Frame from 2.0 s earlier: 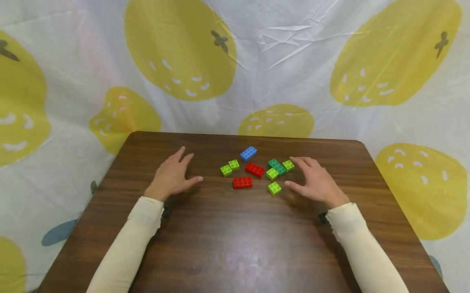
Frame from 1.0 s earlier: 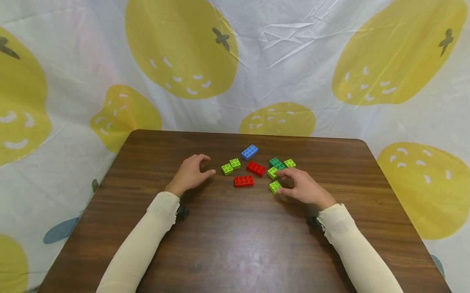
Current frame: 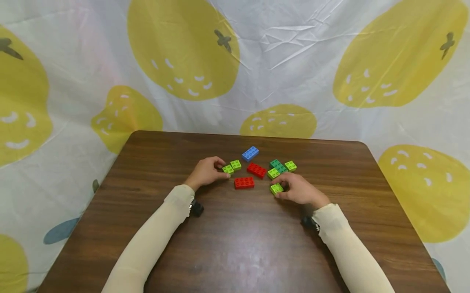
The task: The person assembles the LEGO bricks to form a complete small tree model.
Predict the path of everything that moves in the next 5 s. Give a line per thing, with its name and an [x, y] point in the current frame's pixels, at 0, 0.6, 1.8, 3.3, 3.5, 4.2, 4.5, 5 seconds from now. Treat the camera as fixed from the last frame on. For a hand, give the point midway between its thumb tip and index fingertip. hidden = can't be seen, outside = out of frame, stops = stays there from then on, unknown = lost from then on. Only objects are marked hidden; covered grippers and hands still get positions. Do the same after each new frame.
lime green square LEGO brick: [228, 169] [225, 170] [233, 186] [251, 205] stops
lime green square LEGO brick: [277, 189] [276, 189] [264, 189] [252, 198] stops
left hand: [231, 169] [229, 169] [235, 185] [251, 200] stops
right hand: [274, 187] [275, 187] [263, 187] [253, 197] [253, 198] [253, 198] [253, 198] [258, 191]

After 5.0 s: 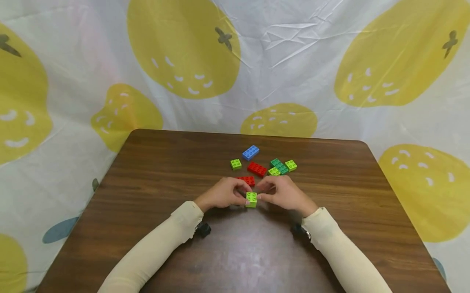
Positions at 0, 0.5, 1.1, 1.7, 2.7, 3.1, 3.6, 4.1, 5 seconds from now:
lime green square LEGO brick: [274, 172] [274, 172] [274, 173] [274, 176] [256, 183] [252, 192] stops
left hand: [252, 197] [252, 197] [252, 197] [252, 197] [251, 197] [250, 197] [250, 197] [247, 190] [247, 179]
right hand: [259, 190] [276, 173] [273, 172] [273, 176] [255, 182] [251, 191] [251, 194] stops

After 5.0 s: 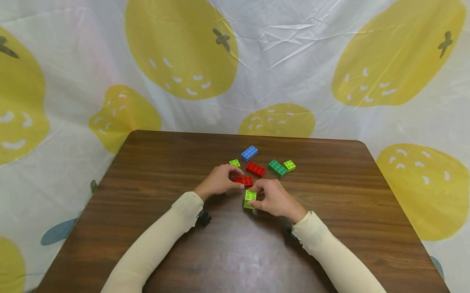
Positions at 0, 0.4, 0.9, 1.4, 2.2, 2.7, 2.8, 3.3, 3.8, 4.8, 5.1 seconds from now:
red rectangular LEGO brick: [244, 181] [244, 181] [242, 181] [238, 180] [234, 183] [241, 187] [241, 188] [240, 191] stops
left hand: [246, 179] [248, 181] [247, 180] [243, 178] [239, 182] [247, 185] [248, 186] stops
right hand: [250, 196] [251, 197] [250, 197] [252, 194] [252, 194] [252, 195] [253, 195] [252, 196] [252, 196] [253, 190] [257, 181]

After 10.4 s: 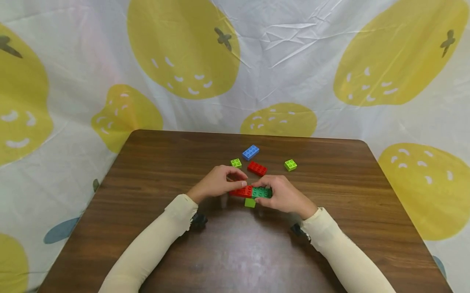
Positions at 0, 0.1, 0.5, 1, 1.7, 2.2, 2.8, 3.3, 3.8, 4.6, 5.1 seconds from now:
red rectangular LEGO brick: [257, 168] [257, 168] [257, 168] [257, 168] [257, 170] [254, 167] [248, 167] [247, 178] [249, 187] stops
left hand: [248, 180] [248, 175] [250, 164] [256, 163] [258, 168] [255, 165] [248, 167] [249, 177] [251, 185] stops

